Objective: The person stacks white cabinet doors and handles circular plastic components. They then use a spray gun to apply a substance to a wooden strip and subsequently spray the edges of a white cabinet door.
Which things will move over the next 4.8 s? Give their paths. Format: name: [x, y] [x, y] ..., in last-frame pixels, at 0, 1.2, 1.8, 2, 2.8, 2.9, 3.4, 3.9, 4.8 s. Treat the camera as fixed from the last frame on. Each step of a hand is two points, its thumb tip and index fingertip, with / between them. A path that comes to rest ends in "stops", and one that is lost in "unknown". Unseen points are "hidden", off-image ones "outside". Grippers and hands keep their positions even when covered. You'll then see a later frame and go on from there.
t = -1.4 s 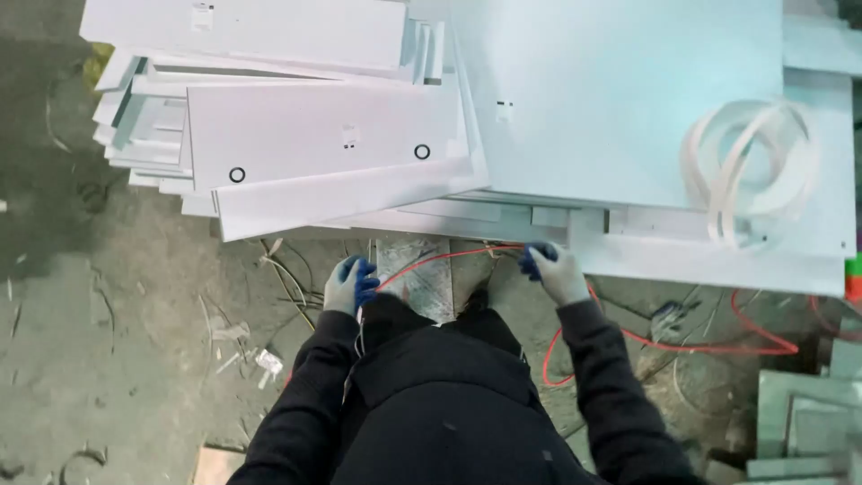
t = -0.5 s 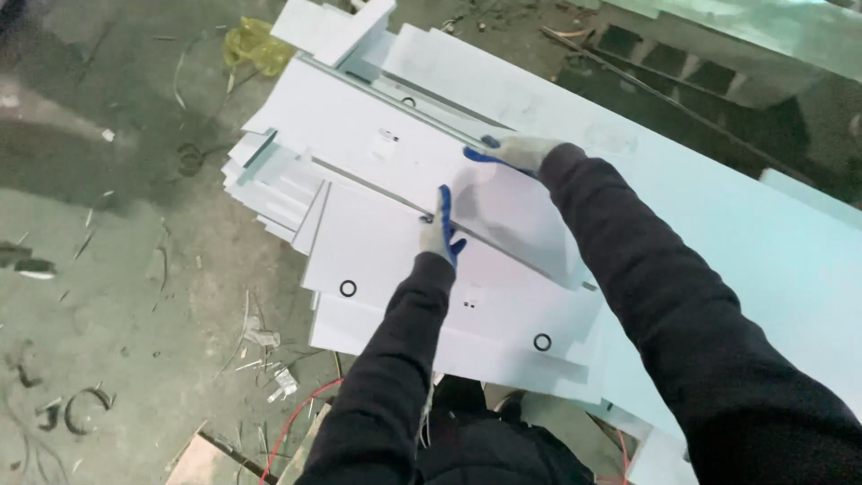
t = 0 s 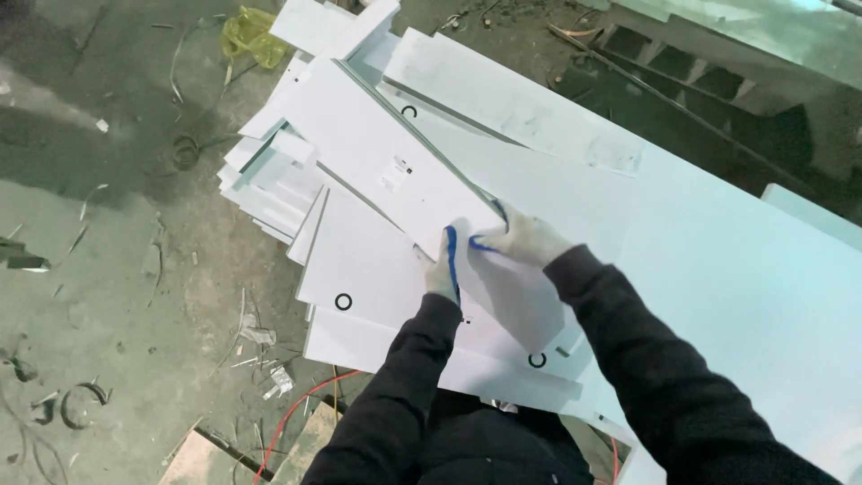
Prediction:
stack of five narrow white panels: [391, 159] [537, 291] outside outside outside outside outside outside outside
left hand: [451, 222]/[413, 244] [550, 339]/[509, 322] outside outside outside outside outside outside outside
right hand: [475, 245]/[492, 205] [557, 243]/[540, 240] [841, 394]/outside [814, 421]/outside outside outside outside outside outside

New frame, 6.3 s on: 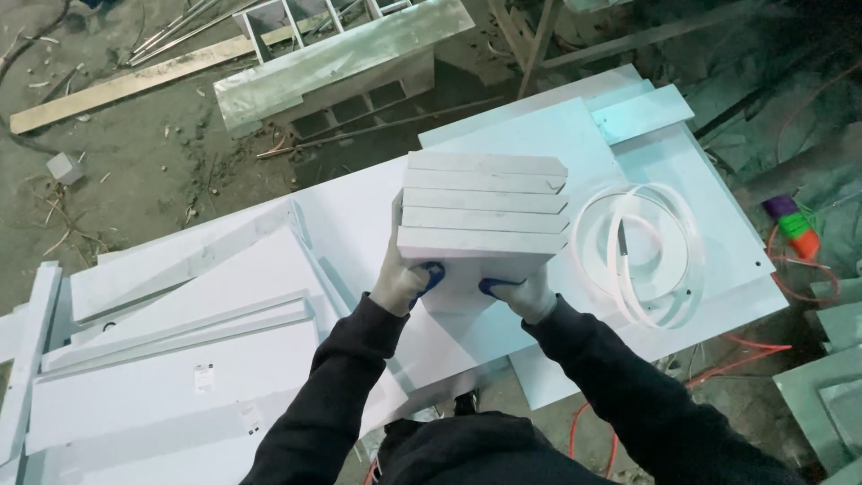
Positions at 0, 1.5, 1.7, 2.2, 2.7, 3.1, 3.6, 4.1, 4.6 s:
stack of five narrow white panels: [480, 226] [509, 182] [529, 169] [503, 152] [505, 175] stops
stack of three narrow white panels: [175, 375] [175, 375] [175, 375] [175, 375] [175, 375] [179, 381] [212, 375] [331, 329] [373, 291]
left hand: [452, 265]/[428, 180] [448, 215]/[425, 179] [351, 314]/[338, 286] [256, 413]/[250, 403] [235, 399]/[228, 390] [251, 407]/[214, 393] [257, 351]/[243, 387] [363, 359]/[333, 353] [395, 344]/[372, 322]
right hand: [478, 283]/[484, 241] [519, 189]/[511, 192] [511, 176]/[508, 177] [493, 153]/[494, 154] [510, 179]/[525, 200] [330, 332]/[331, 299] [282, 377]/[293, 324] [387, 318]/[406, 293] [406, 314]/[422, 305]

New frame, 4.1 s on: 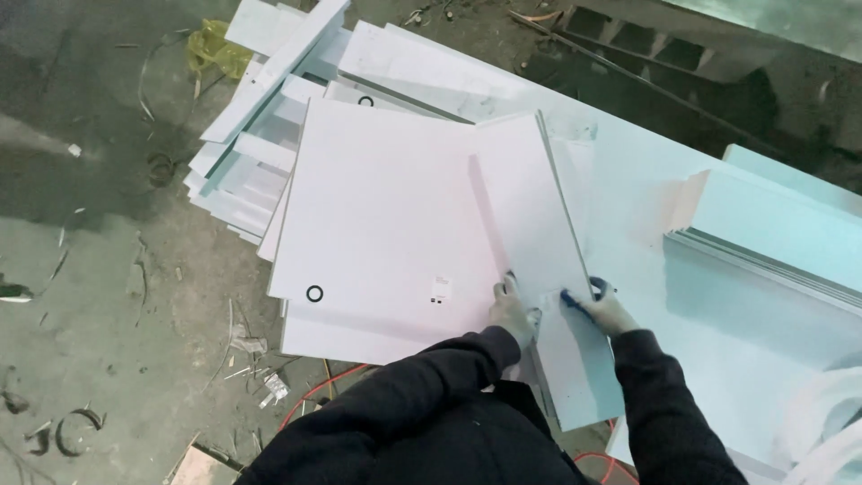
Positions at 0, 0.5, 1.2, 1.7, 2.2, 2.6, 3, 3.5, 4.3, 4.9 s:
stack of three narrow white panels: [545, 269] [623, 277] outside outside [822, 245] stops
large white notched cabinet panel: [411, 222] [411, 222] [411, 222] [411, 222] [439, 214] [442, 216] [452, 225] [478, 218] [503, 233] [479, 267]
left hand: [538, 311]/[506, 278] [577, 324]/[562, 283] [494, 294]/[490, 286] [491, 292]/[482, 275] [308, 274]/[256, 260] [308, 265]/[274, 257] [320, 282]/[287, 277] [366, 319]/[335, 312] [372, 237]/[336, 206] [372, 352]/[333, 329]
right hand: [573, 289]/[594, 277] [609, 310]/[619, 309] outside/[819, 247] [840, 240]/[800, 269] [560, 285]/[559, 291] [568, 303]/[566, 301] [586, 314]/[585, 304] [614, 260]/[625, 249] [557, 281]/[571, 279] [544, 312]/[579, 294]

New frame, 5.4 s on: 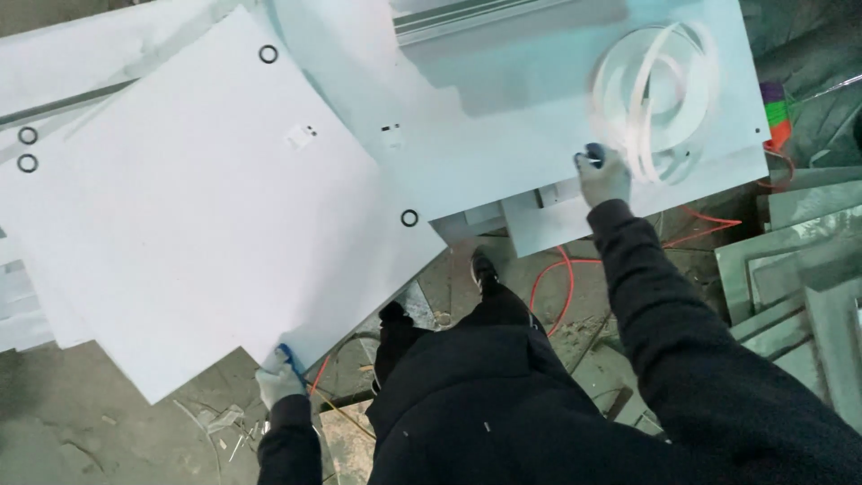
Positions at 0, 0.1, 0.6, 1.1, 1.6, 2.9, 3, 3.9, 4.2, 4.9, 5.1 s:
large white notched cabinet panel: [256, 189] [261, 171] [322, 190] stops
coiled white edge banding strip: [656, 97] [652, 91] [636, 88] [673, 62] [593, 94] [549, 105] stops
left hand: [278, 347]/[274, 368] [289, 327]/[286, 345] [327, 351]/[309, 370] [379, 328]/[372, 333] [377, 286]/[374, 277] [325, 332]/[318, 332] [328, 333]/[322, 332] [328, 329]/[325, 330] stops
right hand: [578, 155]/[585, 148] [627, 142]/[639, 139] [630, 142]/[636, 141] outside [459, 277]/[431, 269] [473, 145]/[478, 139] [472, 149]/[475, 142] [472, 155]/[469, 147] [470, 159]/[467, 151] [474, 156]/[471, 149] [473, 156]/[473, 148]

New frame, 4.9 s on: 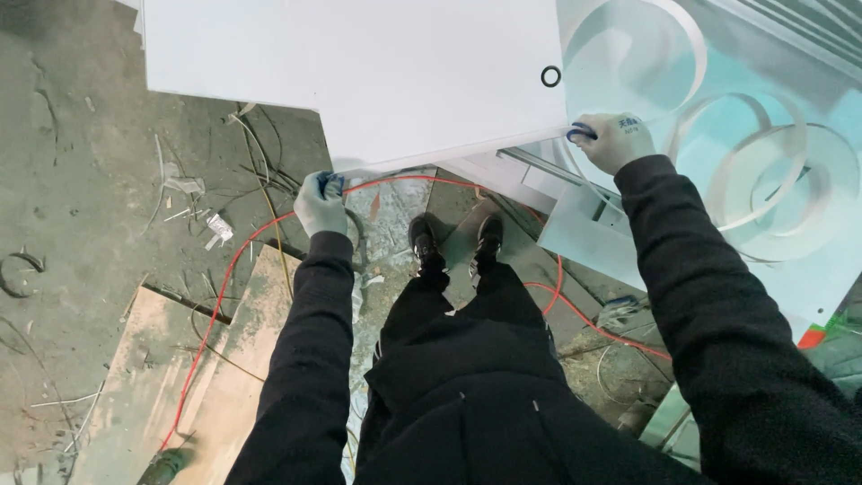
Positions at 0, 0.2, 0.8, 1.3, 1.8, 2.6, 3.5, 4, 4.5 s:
thin metal knife blade: [785, 179] [785, 179] [785, 179] [785, 179] [785, 179] [785, 179] [774, 172] [768, 179] [730, 169]
left hand: [335, 177]/[329, 176] [335, 175]/[329, 175] [335, 176]/[329, 176] [333, 177]/[327, 178] [329, 186]/[298, 168] [579, 151]/[567, 143] [597, 155]/[585, 154] [594, 160]/[585, 157] [606, 154]/[595, 148]
right hand: [573, 138]/[575, 131] [572, 137]/[577, 131] [569, 137]/[574, 131] [569, 132]/[568, 122] [572, 135]/[584, 138] [585, 152]/[596, 139] [757, 182]/[772, 187] [759, 187]/[762, 191] [719, 188]/[722, 183]

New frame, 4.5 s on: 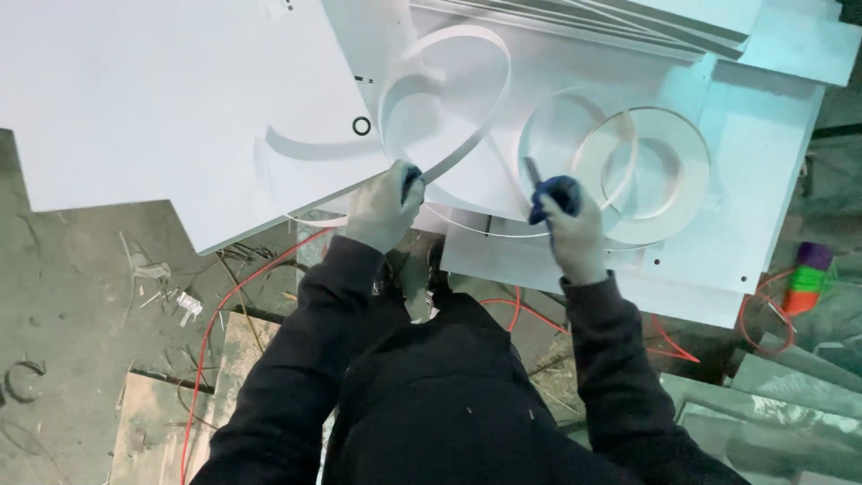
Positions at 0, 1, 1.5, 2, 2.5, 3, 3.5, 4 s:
coiled white edge banding strip: [492, 151] [482, 163] [480, 163] [479, 163] [479, 163] [480, 162] [479, 158] [473, 152]
thin metal knife blade: [535, 176] [393, 184] [390, 184] [389, 182] [390, 181] [390, 177] [391, 169] [406, 174]
left hand: [421, 186]/[416, 182] [405, 168]/[408, 166] [403, 167]/[407, 166] [405, 169]/[409, 167] [403, 169]/[407, 166] [407, 166]/[410, 164] [407, 160]/[406, 160] [397, 148]/[396, 148]
right hand: [538, 195]/[540, 190] [420, 193]/[418, 170] [417, 192]/[419, 175] [416, 189]/[419, 172] [418, 189]/[420, 169] [418, 185]/[420, 170] [416, 175]/[421, 163] [425, 177]/[432, 165]

